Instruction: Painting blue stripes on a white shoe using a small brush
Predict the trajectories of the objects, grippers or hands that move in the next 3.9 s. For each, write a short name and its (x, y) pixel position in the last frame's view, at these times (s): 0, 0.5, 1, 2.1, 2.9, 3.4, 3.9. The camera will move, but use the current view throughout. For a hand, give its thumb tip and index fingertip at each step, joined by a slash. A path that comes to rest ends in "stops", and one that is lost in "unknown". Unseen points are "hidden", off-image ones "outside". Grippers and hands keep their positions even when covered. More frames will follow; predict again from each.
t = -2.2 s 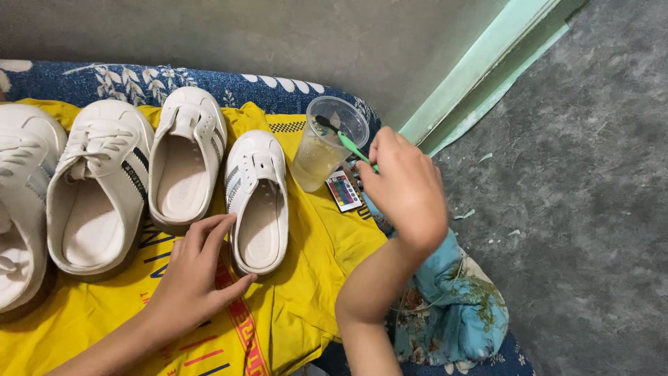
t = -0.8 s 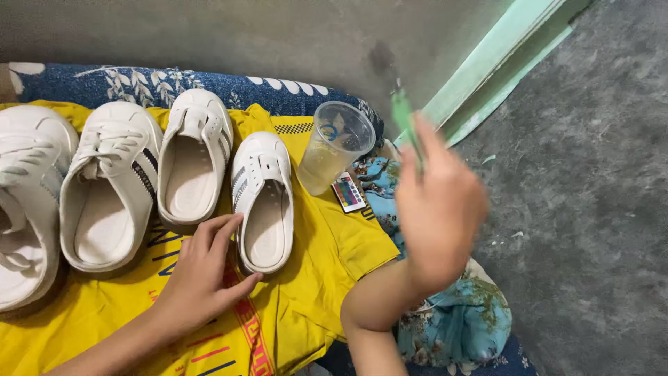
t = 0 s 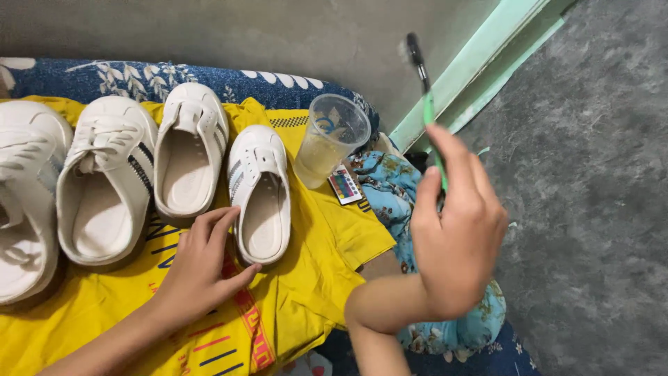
green and black toothbrush: (429, 113) (306, 268) (290, 238) (238, 315) (301, 329) (277, 327) (284, 309)
right hand: (434, 174)/(429, 127) (324, 326)/(299, 277) (276, 267)/(286, 243) (218, 359)/(225, 336) outside outside/(289, 372) (245, 281)/(256, 316)

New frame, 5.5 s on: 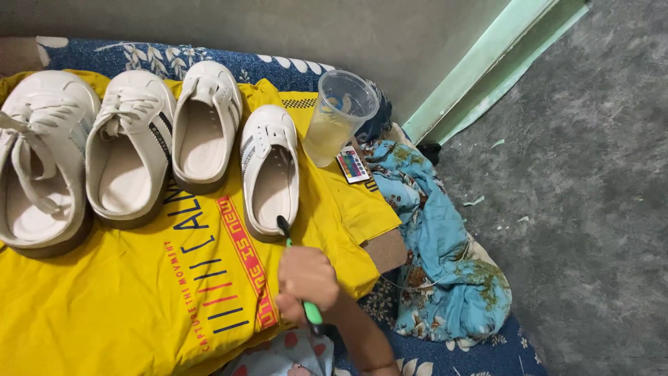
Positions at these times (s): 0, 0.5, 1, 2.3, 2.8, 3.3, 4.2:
green and black toothbrush: (296, 268) (305, 207) (306, 193) (320, 192) (336, 174) (324, 188) (330, 187)
white laceless shoe with blue stripes: (269, 171) (269, 171) (269, 171) (270, 160) (258, 188) (249, 203) (254, 199)
right hand: (281, 293)/(297, 301) (286, 224)/(289, 209) (301, 216)/(304, 196) (365, 204)/(335, 190) (395, 160)/(350, 170) (357, 179)/(339, 181) (353, 192)/(348, 183)

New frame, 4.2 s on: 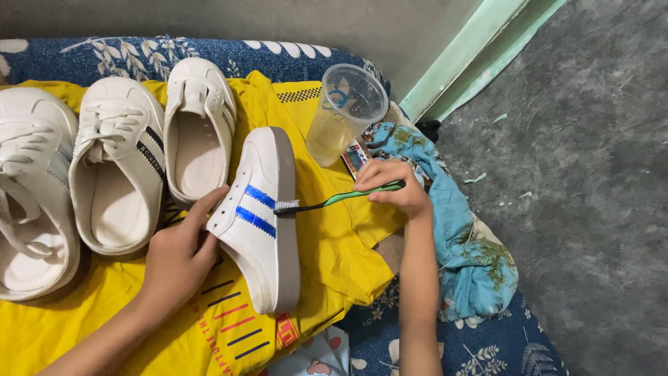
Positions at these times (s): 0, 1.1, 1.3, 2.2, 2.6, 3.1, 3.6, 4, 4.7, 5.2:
green and black toothbrush: (339, 196) (322, 197) (320, 200) (311, 213) (321, 206) (331, 189) (322, 221) (324, 212) (339, 179) (333, 179)
left hand: (213, 232)/(223, 189) (219, 237)/(220, 196) (220, 236)/(221, 195) (216, 235)/(218, 198) (218, 237)/(217, 195) (226, 244)/(217, 196) (207, 231)/(207, 190) (214, 232)/(194, 191) (210, 227)/(189, 186) (211, 227)/(190, 186)
right hand: (365, 200)/(359, 191) (344, 197)/(338, 195) (336, 205)/(329, 205) (321, 211)/(332, 209) (332, 213)/(341, 201) (340, 202)/(354, 194) (334, 222)/(346, 208) (333, 215)/(347, 203) (344, 187)/(355, 191) (338, 186)/(353, 194)

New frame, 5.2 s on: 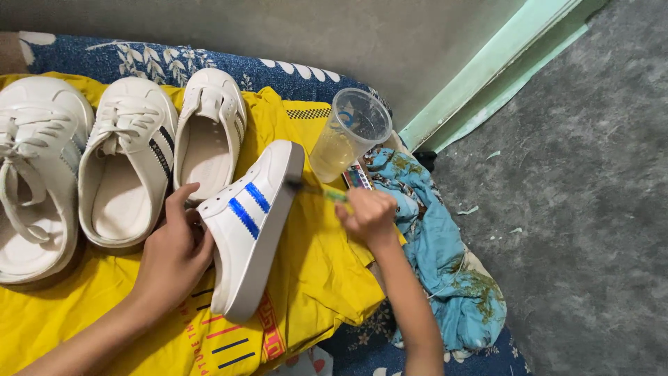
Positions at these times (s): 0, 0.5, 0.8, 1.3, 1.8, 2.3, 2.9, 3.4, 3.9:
green and black toothbrush: (334, 194) (343, 189) (344, 182) (325, 212) (327, 191) (326, 222) (329, 197) (314, 224) (329, 195)
left hand: (211, 230)/(195, 188) (211, 231)/(197, 187) (211, 232)/(198, 188) (213, 233)/(199, 191) (211, 234)/(203, 204) (212, 233)/(203, 203) (211, 232)/(204, 202) (218, 234)/(211, 203) (220, 233)/(214, 203)
right hand: (339, 201)/(352, 210) (346, 199)/(359, 210) (347, 193)/(360, 205) (333, 212)/(344, 217) (330, 202)/(345, 213) (332, 224)/(349, 225) (328, 210)/(347, 215) (321, 229)/(339, 226) (331, 205)/(350, 209)

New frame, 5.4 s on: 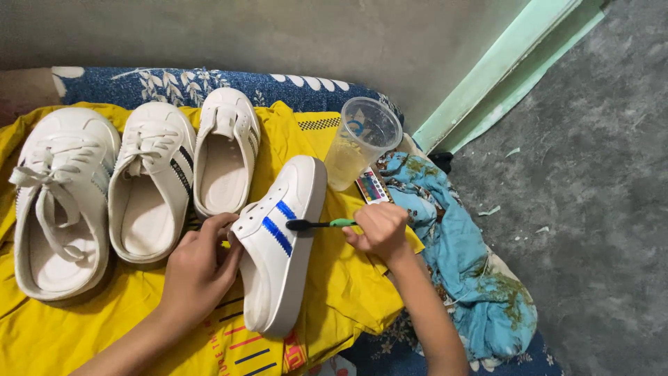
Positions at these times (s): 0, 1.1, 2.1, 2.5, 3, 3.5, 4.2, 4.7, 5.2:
green and black toothbrush: (338, 222) (352, 192) (349, 195) (351, 192) (352, 190) (346, 207) (347, 194) stops
left hand: (240, 248)/(235, 220) (239, 247)/(232, 219) (228, 251)/(239, 238) (236, 243)/(240, 228) (237, 244)/(229, 212) (242, 244)/(247, 222) stops
right hand: (345, 227)/(361, 228) (356, 203)/(375, 215) (354, 203)/(369, 216) (356, 202)/(372, 213) (357, 200)/(373, 213) (350, 213)/(364, 222) (352, 203)/(364, 214) stops

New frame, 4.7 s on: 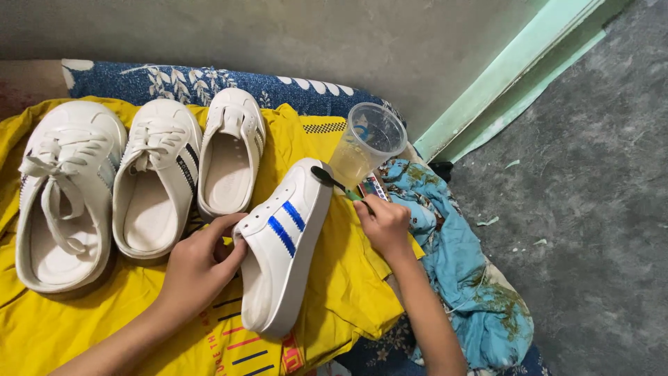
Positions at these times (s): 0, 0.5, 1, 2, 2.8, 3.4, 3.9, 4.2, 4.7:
green and black toothbrush: (351, 194) (352, 193) (346, 217) (344, 218) (346, 226) (352, 213) (342, 228) (353, 215) (351, 213)
right hand: (355, 204)/(366, 218) (356, 203)/(369, 217) (352, 222)/(357, 225) (351, 228)/(362, 228) (354, 231)/(364, 232) (356, 221)/(364, 226) (348, 233)/(361, 234) (355, 225)/(368, 228) (355, 225)/(364, 230)

